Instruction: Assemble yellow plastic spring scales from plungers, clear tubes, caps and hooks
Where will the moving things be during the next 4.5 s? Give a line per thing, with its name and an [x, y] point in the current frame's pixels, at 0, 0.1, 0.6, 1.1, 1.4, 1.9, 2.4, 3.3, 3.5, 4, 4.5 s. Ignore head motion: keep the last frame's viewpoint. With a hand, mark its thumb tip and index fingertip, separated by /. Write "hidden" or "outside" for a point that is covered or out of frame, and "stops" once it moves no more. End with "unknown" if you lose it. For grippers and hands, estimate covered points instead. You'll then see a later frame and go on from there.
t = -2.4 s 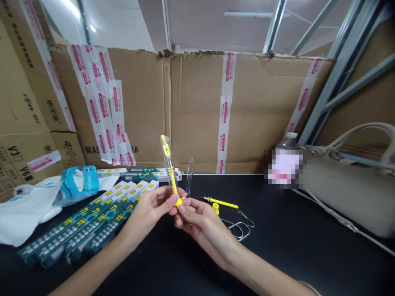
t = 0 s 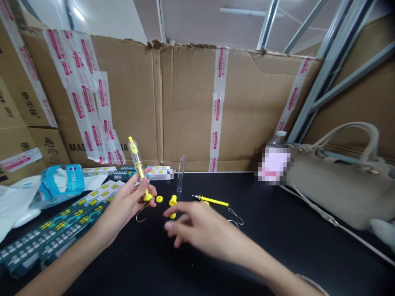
yellow spring scale with clear tube: [140, 169] [139, 168] [157, 178] [166, 188] [172, 190] [173, 194] [171, 202] [168, 206] [169, 207] [161, 197] [160, 195]
yellow flanged tube cap: [173, 200] [173, 200] [176, 201] [205, 172] [201, 179] [199, 184] [196, 189] [191, 196] [190, 199] [182, 184] [188, 179]
yellow round adjusting nut: hidden [182, 228] [182, 228] [182, 228] [182, 228] [182, 228] [182, 228] [182, 228] [182, 228] [182, 228] [189, 204]
left hand: [153, 177]/[151, 168] [152, 177]/[152, 170] [156, 184]/[157, 199] [161, 194]/[163, 190] [162, 196]/[165, 192] [167, 200]/[167, 198] [171, 202]/[168, 210] [168, 199]/[163, 212] [171, 203]/[165, 209] [164, 191]/[166, 198] [160, 189]/[162, 196]
right hand: [164, 226]/[161, 220] [182, 200]/[175, 201] [179, 201]/[166, 204] [209, 174]/[205, 167] [204, 182]/[200, 174] [202, 188]/[195, 177] [199, 185]/[195, 193] [193, 196]/[193, 199] [191, 202]/[191, 198] [190, 196]/[190, 186] [189, 206]/[185, 203]

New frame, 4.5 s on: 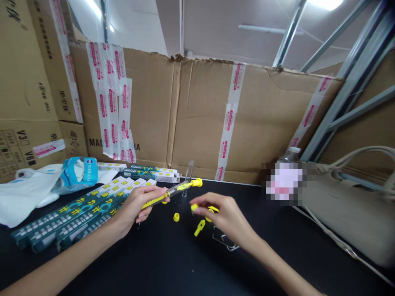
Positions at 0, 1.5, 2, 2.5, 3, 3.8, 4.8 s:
yellow spring scale with clear tube: [168, 195] [173, 203] [173, 210] [175, 203] [176, 204] [180, 205] [181, 208]
yellow flanged tube cap: [196, 183] [198, 194] [195, 205] [196, 195] [197, 194] stops
yellow round adjusting nut: [194, 208] [205, 192] [201, 202] [203, 193] [204, 190] stops
left hand: [169, 189]/[169, 196] [174, 203]/[173, 204] [175, 211]/[174, 212] [175, 201]/[175, 204] [177, 205]/[173, 211] [179, 206]/[177, 209] [181, 208]/[178, 214]
right hand: [194, 209]/[191, 206] [204, 195]/[201, 189] [198, 201]/[197, 201] [204, 193]/[197, 185] [205, 191]/[202, 188] [209, 188]/[203, 189] [207, 192]/[204, 193]

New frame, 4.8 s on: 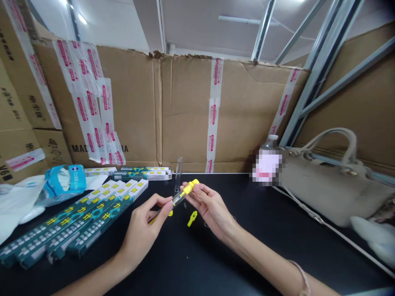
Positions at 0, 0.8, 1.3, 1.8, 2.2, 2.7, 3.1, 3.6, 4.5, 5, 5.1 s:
left hand: [172, 204]/[170, 209] [175, 206]/[171, 209] [175, 201]/[175, 201] [176, 205]/[177, 205] [175, 207]/[176, 207] [176, 208]/[176, 207] [177, 210]/[177, 210] [177, 211]/[176, 207] stops
right hand: [194, 185]/[192, 187] [195, 185]/[195, 181] [194, 186]/[192, 179] [196, 186]/[193, 180] [196, 187]/[194, 177] [195, 189]/[195, 178] [195, 188]/[195, 190] [195, 187]/[191, 185] [195, 188]/[192, 182] [196, 188]/[193, 180] [196, 187]/[193, 183]

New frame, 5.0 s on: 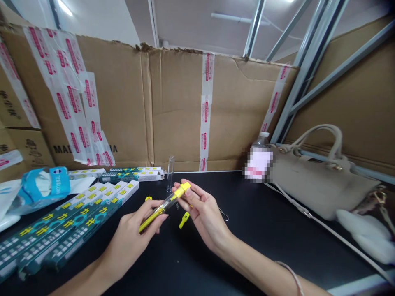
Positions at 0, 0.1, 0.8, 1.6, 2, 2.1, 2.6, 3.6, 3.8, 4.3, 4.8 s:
yellow spring scale with clear tube: [162, 209] [162, 209] [159, 201] [143, 201] [134, 202] [136, 204] [144, 210] [151, 220] [149, 221] [147, 229] [149, 232]
yellow flanged tube cap: [180, 192] [181, 193] [174, 184] [143, 169] [136, 173] [138, 175] [155, 189] [163, 210] [162, 211] [162, 220] [162, 225]
yellow round adjusting nut: [186, 187] [187, 188] [179, 179] [143, 162] [137, 165] [139, 167] [159, 182] [169, 205] [168, 208] [168, 217] [169, 223]
metal wire handle loop: hidden hidden [206, 224] [206, 224] [206, 224] [206, 224] [199, 213] [174, 214] [173, 216] [173, 225] [173, 229]
left hand: [164, 216]/[165, 209] [165, 216]/[165, 208] [159, 199]/[161, 208] [142, 186]/[149, 181] [142, 181]/[143, 183] [145, 184]/[144, 185] [155, 198]/[156, 199] [163, 210]/[168, 214] [165, 215]/[164, 221] [168, 221]/[163, 230] [170, 228]/[161, 232]
right hand: [186, 189]/[183, 181] [186, 189]/[183, 184] [210, 183]/[210, 187] [204, 187]/[202, 191] [195, 205]/[192, 199] [200, 211]/[200, 205] [196, 204]/[199, 207] [180, 208]/[173, 206] [177, 211]/[170, 205] [175, 215]/[168, 214] [177, 219]/[170, 222]

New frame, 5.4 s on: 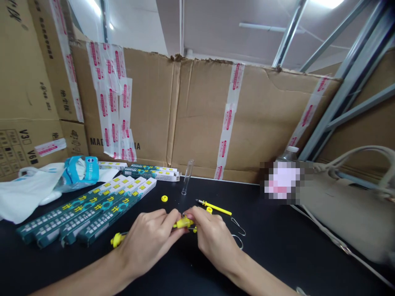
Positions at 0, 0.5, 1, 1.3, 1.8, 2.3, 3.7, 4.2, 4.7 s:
yellow spring scale with clear tube: [173, 226] [170, 225] [153, 222] [151, 224] [150, 225] [146, 223] [157, 226] [175, 210] [185, 197]
yellow flanged tube cap: [182, 223] [182, 222] [181, 217] [181, 219] [181, 220] [181, 220] [183, 217] [195, 199] [208, 185]
yellow round adjusting nut: [189, 222] [188, 221] [189, 215] [189, 218] [188, 220] [189, 219] [191, 217] [203, 195] [215, 181]
metal wire handle loop: [191, 229] [190, 227] [192, 222] [190, 224] [191, 225] [192, 227] [192, 224] [195, 204] [201, 190]
left hand: [181, 225]/[175, 227] [182, 227]/[177, 224] [176, 215]/[177, 215] [174, 215]/[175, 220] [172, 218]/[177, 218] [172, 216]/[176, 215] [173, 216]/[175, 216] [170, 215]/[171, 214] [177, 204]/[173, 212]
right hand: [197, 220]/[187, 225] [202, 218]/[183, 214] [182, 224]/[180, 212] [182, 227]/[181, 214] [183, 225]/[180, 218] [191, 224]/[183, 215] [193, 221]/[179, 213] [199, 202]/[199, 186] [212, 187]/[207, 176]

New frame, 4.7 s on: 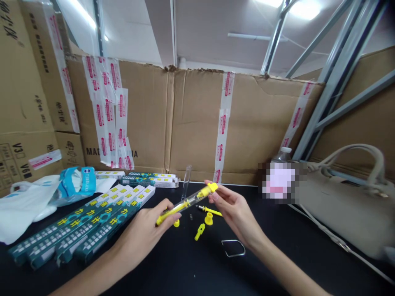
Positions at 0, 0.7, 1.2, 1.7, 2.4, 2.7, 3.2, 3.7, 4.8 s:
yellow spring scale with clear tube: [185, 205] [193, 197] [197, 204] [209, 192] [213, 189] [217, 186] [237, 175] [251, 170] [247, 179]
yellow flanged tube cap: [207, 191] [214, 187] [214, 185] [225, 175] [227, 170] [234, 169] [258, 159] [271, 156] [281, 164]
yellow round adjusting nut: [214, 187] [221, 185] [217, 182] [231, 171] [231, 166] [239, 165] [264, 155] [277, 153] [292, 161]
metal wire handle loop: [201, 197] [208, 191] [207, 190] [217, 180] [220, 178] [226, 175] [250, 162] [264, 156] [266, 166]
long green and white packaging box: [151, 176] [151, 176] [151, 176] [151, 176] [150, 162] [150, 158] [166, 199] [179, 212] [179, 213]
left hand: [177, 213]/[173, 220] [174, 212]/[174, 199] [184, 226]/[186, 209] [158, 190]/[159, 184] unknown
right hand: [211, 193]/[206, 182] [221, 187]/[215, 175] [203, 199]/[193, 187] [210, 194]/[207, 183] [214, 192]/[209, 179] [219, 190]/[215, 176] [241, 179]/[235, 159] [259, 170]/[249, 155] [241, 186]/[240, 169]

